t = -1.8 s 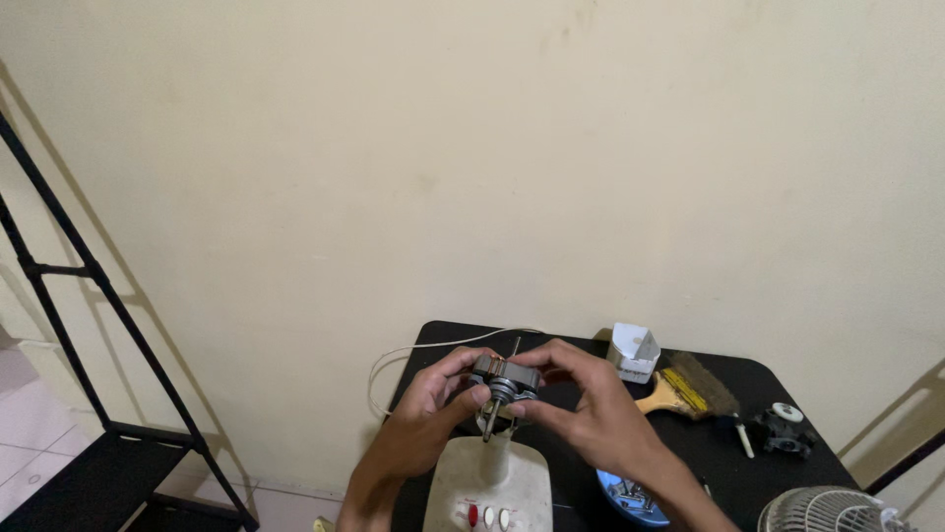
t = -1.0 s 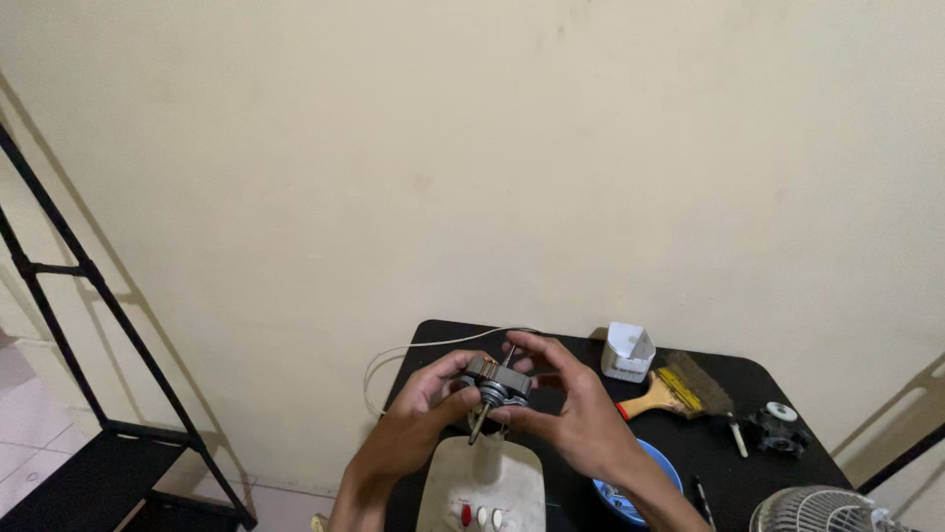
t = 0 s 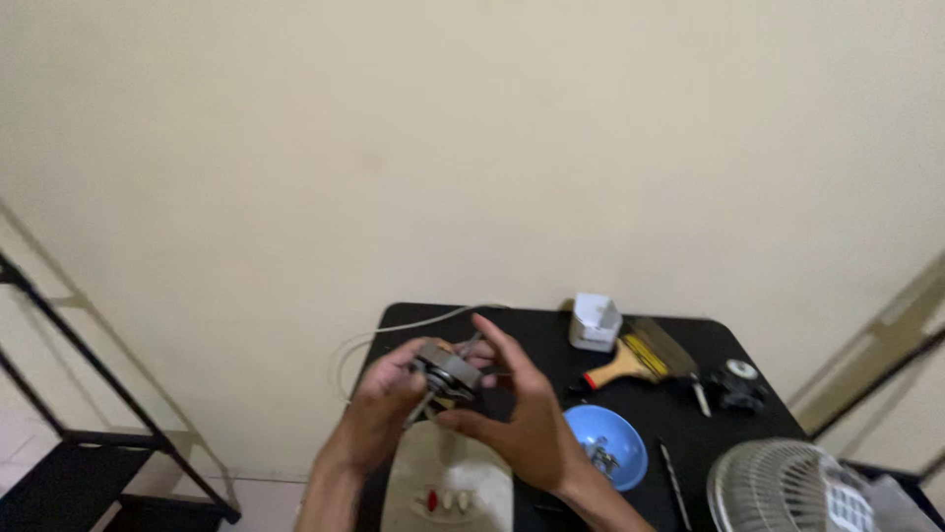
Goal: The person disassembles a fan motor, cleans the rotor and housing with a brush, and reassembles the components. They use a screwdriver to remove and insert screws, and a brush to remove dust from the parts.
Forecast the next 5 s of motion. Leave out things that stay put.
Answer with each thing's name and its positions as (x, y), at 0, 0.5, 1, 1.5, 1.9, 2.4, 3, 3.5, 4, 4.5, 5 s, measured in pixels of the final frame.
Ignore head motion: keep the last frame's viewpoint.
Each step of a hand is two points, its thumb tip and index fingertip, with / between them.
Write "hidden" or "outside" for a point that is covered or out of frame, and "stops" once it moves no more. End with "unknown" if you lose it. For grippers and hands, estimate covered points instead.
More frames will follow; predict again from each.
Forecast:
dark gray gearbox housing with white wheel: (738, 384) (738, 384) (738, 384) (738, 384) (738, 384) (738, 384) (765, 371) (679, 381) (627, 411) (651, 379) (639, 373)
small gray bearing bracket: hidden hidden hidden hidden hidden hidden hidden hidden (632, 413) (655, 387) (637, 385)
left hand: (421, 379)/(449, 356) (409, 359)/(417, 327) (540, 408)/(523, 351) (733, 475)/(728, 418) (757, 418)/(741, 383) (743, 408)/(721, 366) (768, 390)/(746, 364) (669, 368)/(682, 388) (610, 383)/(615, 410) (625, 393)/(619, 363) (617, 387)/(613, 346)
right hand: (441, 426)/(479, 317) (525, 460)/(547, 368) (665, 453)/(658, 395) (830, 405)/(799, 383) (885, 414)/(847, 403) (848, 444)/(828, 424) (858, 447)/(837, 430) (792, 427)/(778, 387) (646, 443)/(639, 391) (658, 413)/(682, 372) (647, 426)/(685, 366)

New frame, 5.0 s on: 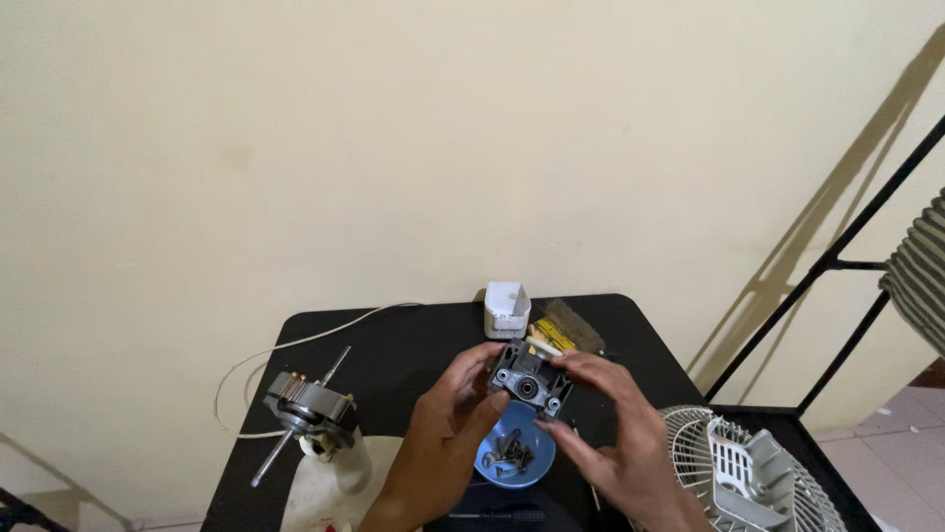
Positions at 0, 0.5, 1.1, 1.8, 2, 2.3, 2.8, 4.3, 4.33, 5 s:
dark gray gearbox housing with white wheel: (530, 374) (506, 379) (504, 388) (515, 418) (521, 423) (522, 429) (527, 426) (491, 392) (486, 392) (448, 381)
small gray bearing bracket: (527, 389) (533, 403) (533, 397) (539, 410) (544, 416) (541, 424) (554, 421) (583, 426) (580, 439) outside
left hand: (505, 395)/(503, 347) (522, 405)/(504, 350) (546, 450)/(493, 343) (553, 474)/(534, 379) (563, 480)/(541, 377) (562, 473)/(541, 378) (566, 475)/(544, 374) (527, 452)/(514, 354) (521, 442)/(507, 348) (440, 353)/(457, 346)
right hand: (541, 430)/(572, 364) (528, 435)/(541, 381) (546, 415)/(532, 384) (562, 402)/(546, 385) (562, 403)/(551, 388) (546, 418)/(540, 394) (556, 411)/(546, 387) (581, 422)/(557, 397) (575, 438)/(552, 411) outside

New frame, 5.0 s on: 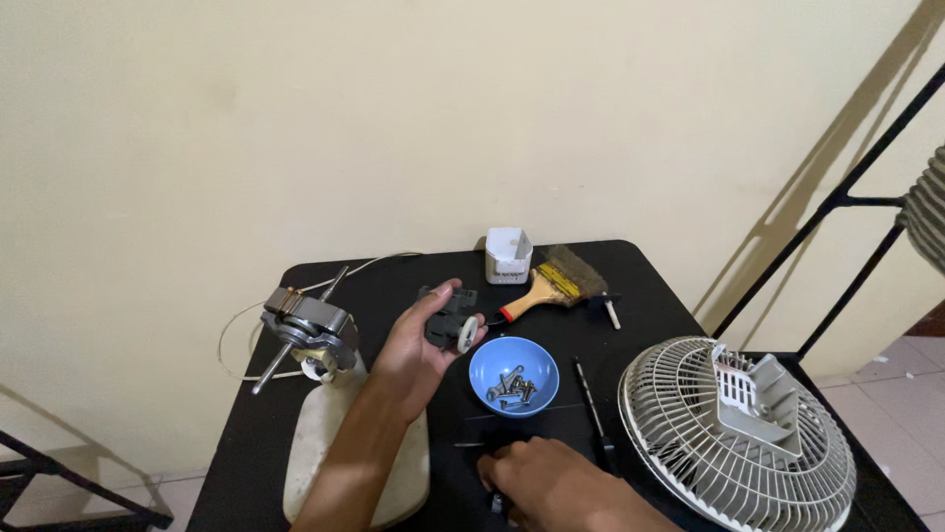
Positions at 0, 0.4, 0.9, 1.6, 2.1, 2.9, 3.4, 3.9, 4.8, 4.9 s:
dark gray gearbox housing with white wheel: (450, 318) (448, 318) (466, 310) (448, 297) (443, 300) (427, 299) (430, 302) (417, 303) stops
wide wooden-handled paintbrush: (554, 284) (554, 284) (554, 284) (546, 265) (547, 235) (512, 247) (506, 233) (492, 259) (480, 276) (487, 283)
left hand: (442, 290)/(458, 286) (433, 287)/(453, 287) (479, 352)/(479, 267) (481, 329)/(460, 258) (480, 321)/(432, 253) (462, 329)/(421, 262) (468, 327)/(426, 260) (455, 323)/(421, 263) stops
right hand: (520, 524)/(498, 488) (532, 474)/(509, 429) (540, 310)/(520, 291) (547, 289)/(534, 267) (604, 257)/(592, 233) (528, 252)/(520, 230) (508, 258)/(501, 230) (519, 276)/(504, 253) (530, 308)/(507, 295) (534, 313)/(508, 298)

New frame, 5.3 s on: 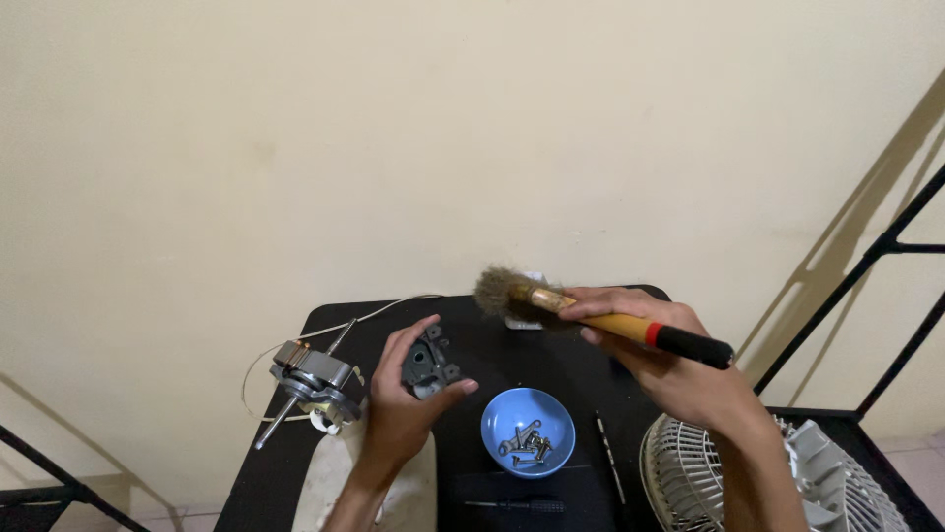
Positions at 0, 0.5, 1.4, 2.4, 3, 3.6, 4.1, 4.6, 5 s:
dark gray gearbox housing with white wheel: (428, 364) (439, 377) (452, 377) (436, 365) (459, 361) (438, 358) (438, 354) (443, 378) (433, 380)
wide wooden-handled paintbrush: (546, 301) (499, 367) (497, 376) (562, 335) (512, 368) (521, 372) (527, 352) (501, 356) (492, 361)
left hand: (475, 390)/(433, 318) (485, 399)/(411, 315) (463, 390)/(433, 329) (451, 351)/(441, 327) (433, 353)/(442, 340) (410, 358)/(444, 355) (412, 357)/(444, 355) (418, 348)/(458, 347) (419, 350)/(463, 346)
right hand: (588, 337)/(566, 316) (583, 442)/(501, 397) (553, 459)/(493, 403) (601, 421)/(561, 362) (562, 446)/(507, 402) (579, 466)/(524, 403) (556, 434)/(530, 385) (566, 442)/(498, 380) (528, 400)/(503, 387)

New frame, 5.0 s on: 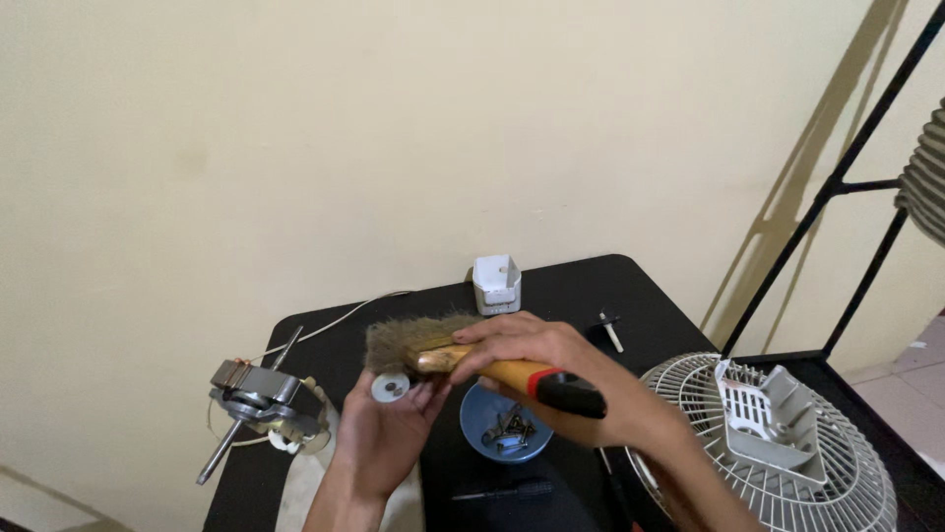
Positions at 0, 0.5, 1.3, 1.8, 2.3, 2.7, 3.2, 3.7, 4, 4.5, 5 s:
dark gray gearbox housing with white wheel: (394, 381) (429, 360) (426, 353) (439, 367) (452, 363) (453, 362) (434, 357) (432, 358) (429, 362) (434, 355) (443, 363)
wide wooden-handled paintbrush: (440, 356) (498, 297) (546, 276) (498, 323) (561, 276) (563, 289) (585, 260) (552, 294) (550, 308) stops
left hand: (376, 353)/(422, 342) (442, 371)/(393, 315) (440, 377)/(419, 321) (448, 387)/(432, 341) (467, 387)/(436, 336) (462, 384)/(436, 334) (439, 377)/(414, 331) (439, 378)/(416, 333) (441, 389)/(417, 337) (442, 381)/(418, 334) (451, 393)/(429, 342)
right hand: (481, 391)/(455, 381) (548, 333)/(523, 316) (576, 302)/(560, 287) (542, 349)/(524, 339) (592, 302)/(576, 290) (586, 320)/(574, 301) (597, 278)/(592, 266) (548, 307)/(536, 288) (535, 322)/(542, 327) (525, 360)/(514, 329) outside/(496, 509)

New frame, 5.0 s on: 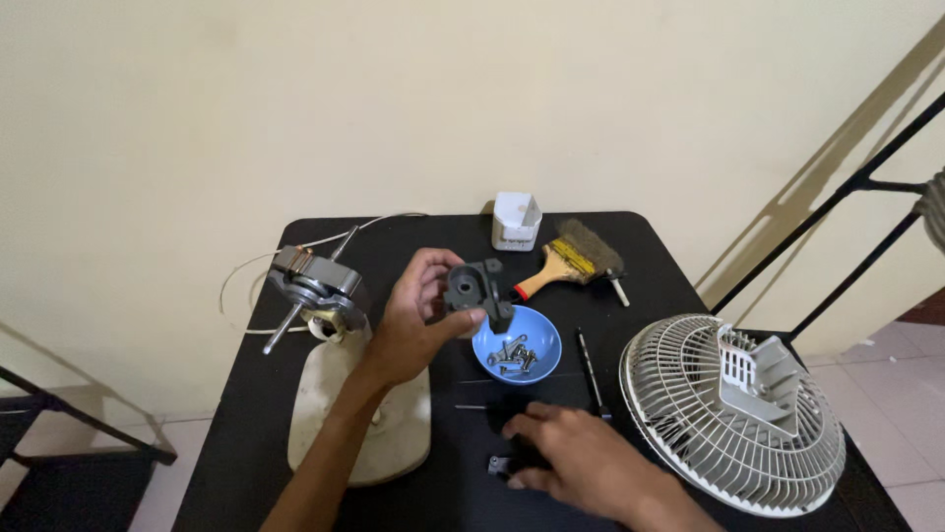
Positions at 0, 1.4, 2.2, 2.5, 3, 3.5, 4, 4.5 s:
dark gray gearbox housing with white wheel: (475, 291) (505, 436) (506, 447) stops
small gray bearing bracket: (509, 465) (554, 386) (562, 363) (557, 319) (490, 270) (477, 259) (457, 247) (468, 255)
wide wooden-handled paintbrush: (567, 262) (567, 262) (567, 262) (567, 262) (567, 262) (563, 268) (574, 202) (599, 235)
left hand: (483, 320)/(464, 268) (513, 468)/(502, 402) (580, 400)/(557, 316) (577, 360)/(549, 283) (501, 307)/(480, 240) (479, 300)/(468, 226) (466, 279)/(444, 220) (474, 285)/(457, 227)
right hand: (516, 485)/(506, 431) (557, 408)/(551, 380) (556, 363)/(545, 359) (566, 320)/(553, 340) (557, 273)/(539, 259) (534, 281)/(529, 273) (575, 228)/(574, 207) (646, 236)/(641, 223)

